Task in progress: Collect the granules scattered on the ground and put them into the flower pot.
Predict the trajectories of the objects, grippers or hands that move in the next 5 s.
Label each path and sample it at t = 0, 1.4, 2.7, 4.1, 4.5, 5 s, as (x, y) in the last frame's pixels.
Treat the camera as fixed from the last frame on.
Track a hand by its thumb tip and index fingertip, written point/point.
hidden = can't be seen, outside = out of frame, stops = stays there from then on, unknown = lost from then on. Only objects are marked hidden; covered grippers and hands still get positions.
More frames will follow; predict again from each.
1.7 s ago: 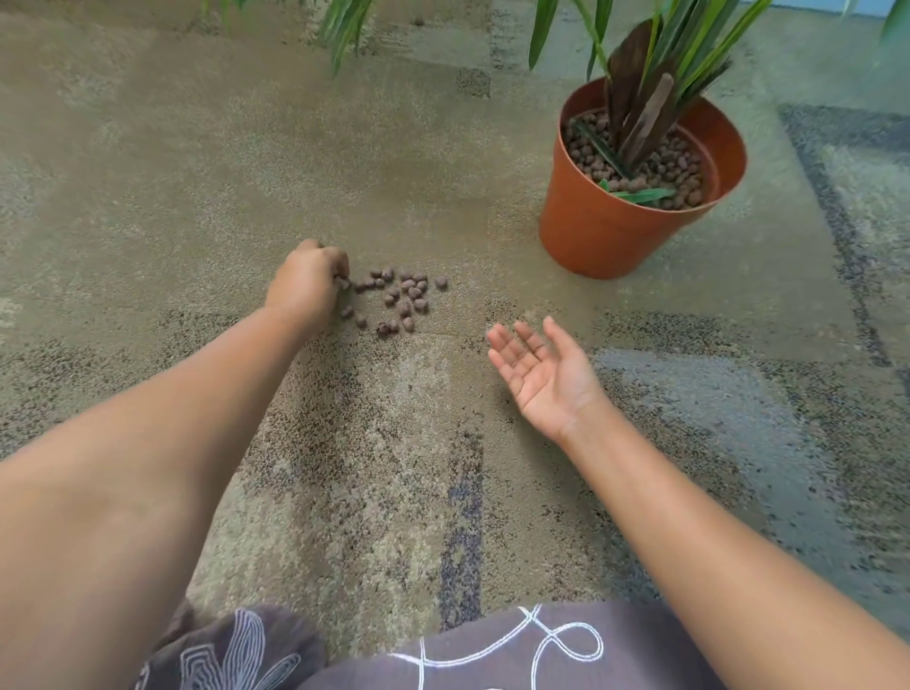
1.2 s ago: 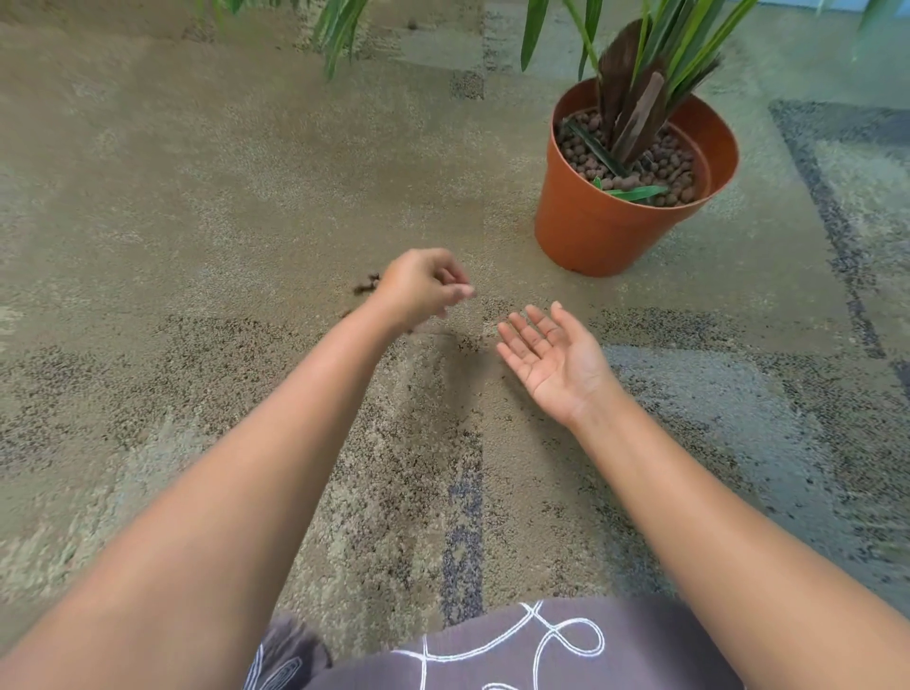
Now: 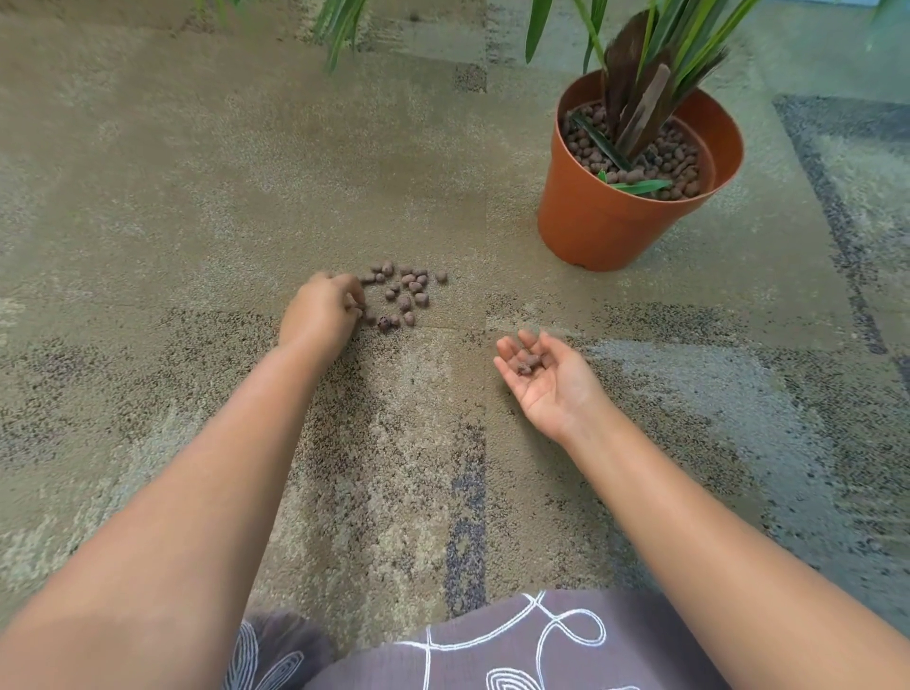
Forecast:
first bunch of brown clay granules: (529, 361) (505, 371) hidden hidden hidden (699, 280)
left hand: (353, 304)/(360, 300) (363, 278)/(376, 253) (570, 331)/(572, 321) (399, 325)/(369, 294) (410, 323)/(378, 301) (419, 316)/(381, 299)
right hand: (536, 336)/(515, 333) (514, 345)/(483, 348) (539, 328)/(514, 320) (627, 279)/(628, 276) (629, 273)/(632, 273) (707, 240)/(700, 248)

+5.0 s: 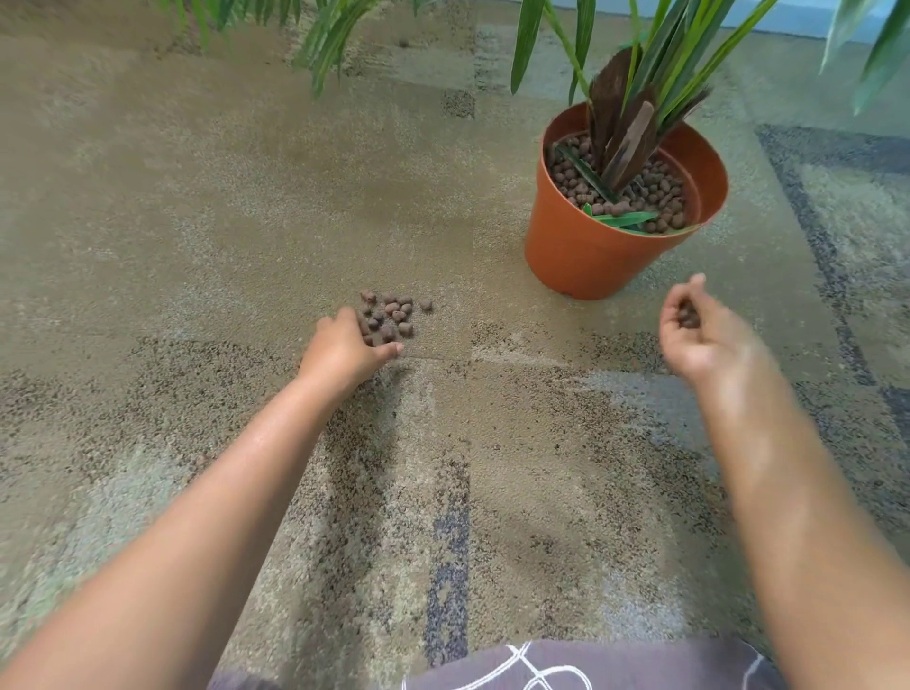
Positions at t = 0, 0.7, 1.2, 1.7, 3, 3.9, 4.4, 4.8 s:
second bunch of brown clay granules: (375, 339) (375, 339) (378, 350) (438, 342) (515, 406) (508, 397) (513, 419) (513, 422)
left hand: (403, 346)/(364, 327) (371, 358)/(360, 333) (376, 360)/(381, 332) (453, 353)/(456, 337) (382, 336)/(375, 318) (525, 396)/(521, 370) (346, 392)/(338, 356) (385, 349)/(383, 342)
right hand: (693, 275)/(687, 282) (719, 170)/(649, 192) (519, 388)/(490, 386) (507, 389)/(482, 384) (514, 376)/(494, 367) (515, 377)/(493, 379) (511, 389)/(489, 385) (512, 389)/(490, 385)

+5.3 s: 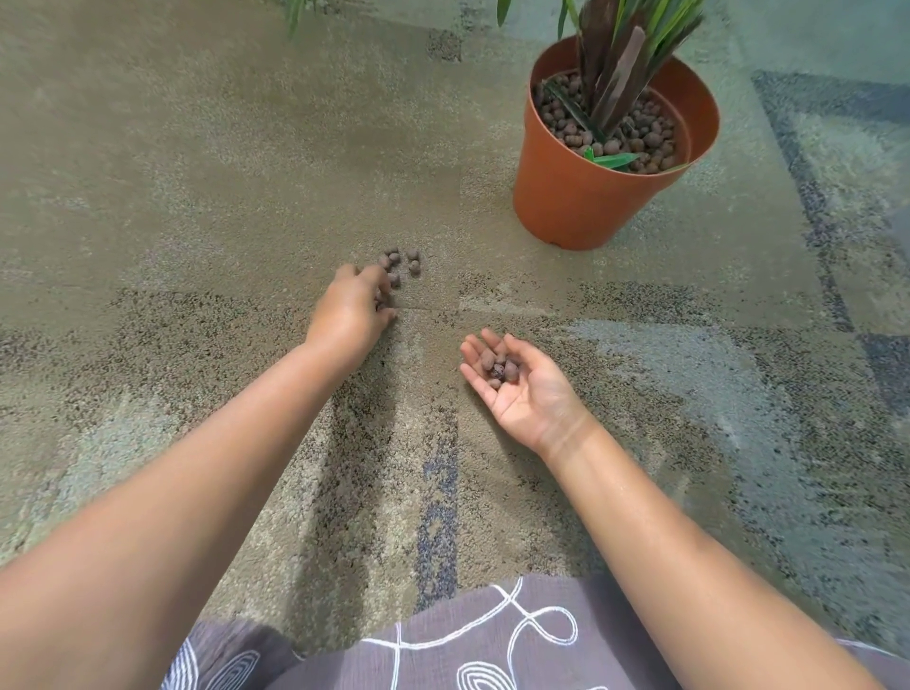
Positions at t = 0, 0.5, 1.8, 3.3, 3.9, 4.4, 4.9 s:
second bunch of brown clay granules: (499, 368) (499, 368) (636, 140) hidden hidden hidden hidden
third bunch of brown clay granules: (381, 300) hidden hidden (524, 309) (479, 314) (646, 147) hidden
left hand: (391, 306)/(385, 285) (389, 312)/(386, 299) (415, 200)/(423, 219) (400, 276)/(394, 258) (450, 242)/(434, 217) (409, 277)/(395, 219) (390, 260)/(388, 211)
right hand: (498, 338)/(476, 334) (499, 336)/(475, 334) (723, 84)/(632, 137) (520, 284)/(509, 279) (485, 292)/(463, 293) (697, 117)/(641, 125) (703, 137)/(626, 134)

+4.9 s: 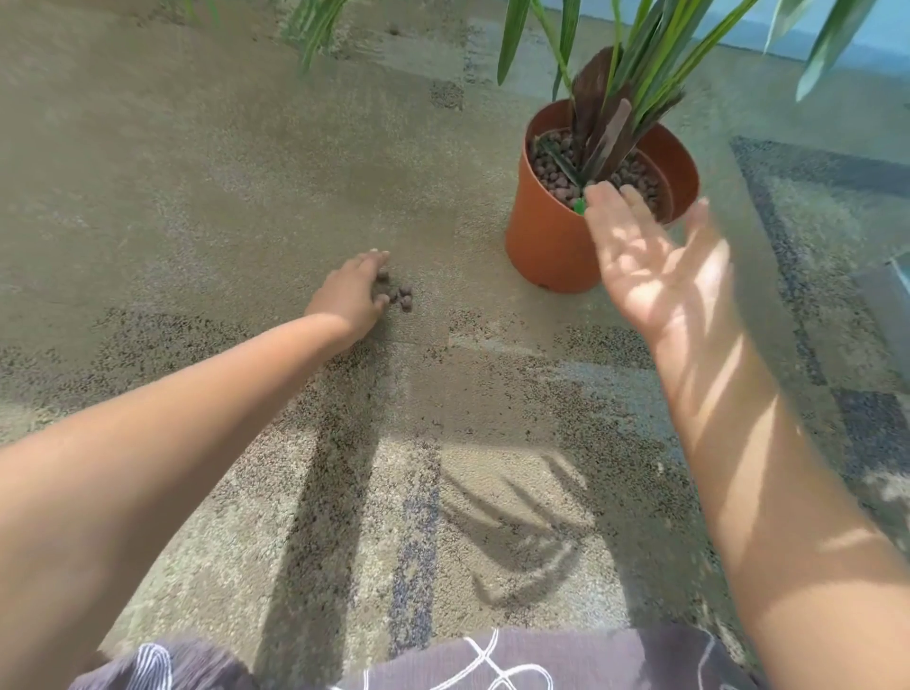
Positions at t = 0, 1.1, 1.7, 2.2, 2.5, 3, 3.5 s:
fourth bunch of brown clay granules: (392, 292) (417, 291) (414, 292) (474, 365) (493, 384) (495, 380) hidden
left hand: (382, 294)/(383, 246) (425, 301)/(415, 283) (401, 291)/(414, 290) (490, 365)/(498, 360) (446, 297)/(461, 282) (490, 331)/(492, 329) unknown
right hand: (683, 201)/(612, 193) (516, 348)/(480, 344) (514, 350)/(480, 347) (499, 345)/(467, 345) (497, 352)/(481, 348) (504, 341)/(484, 340) unknown

